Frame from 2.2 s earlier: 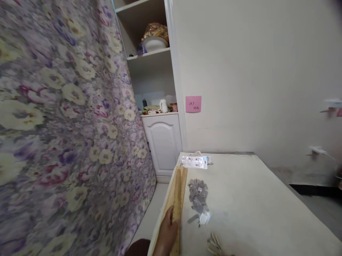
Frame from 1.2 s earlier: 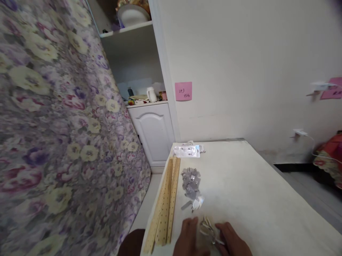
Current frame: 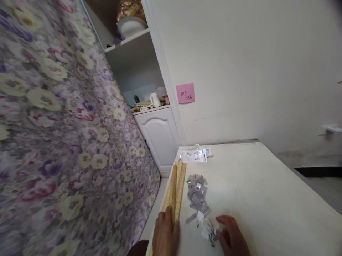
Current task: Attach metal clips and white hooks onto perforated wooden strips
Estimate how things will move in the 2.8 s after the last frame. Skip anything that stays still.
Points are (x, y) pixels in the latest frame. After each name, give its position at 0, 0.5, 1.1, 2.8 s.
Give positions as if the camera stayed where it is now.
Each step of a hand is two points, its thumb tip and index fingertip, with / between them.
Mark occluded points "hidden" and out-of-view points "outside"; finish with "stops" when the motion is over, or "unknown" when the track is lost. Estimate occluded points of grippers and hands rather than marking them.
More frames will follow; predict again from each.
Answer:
perforated wooden strip: (171, 204) (174, 197) (174, 204) (174, 204)
left hand: (173, 221)/(171, 208) (177, 208)/(177, 197) (208, 242)/(208, 229) unknown
right hand: (220, 231)/(216, 221) (220, 231)/(216, 221) (212, 221)/(210, 217) (217, 226)/(215, 224)

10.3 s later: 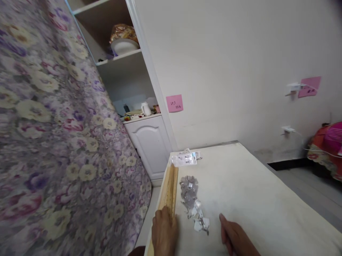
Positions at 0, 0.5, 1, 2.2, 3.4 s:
perforated wooden strip: (168, 205) (168, 202) (221, 220) (234, 225) (229, 232)
left hand: (173, 216)/(169, 210) (170, 215)/(169, 216) (198, 254)/(200, 236) (193, 229)/(201, 220) (181, 241)/(178, 224)

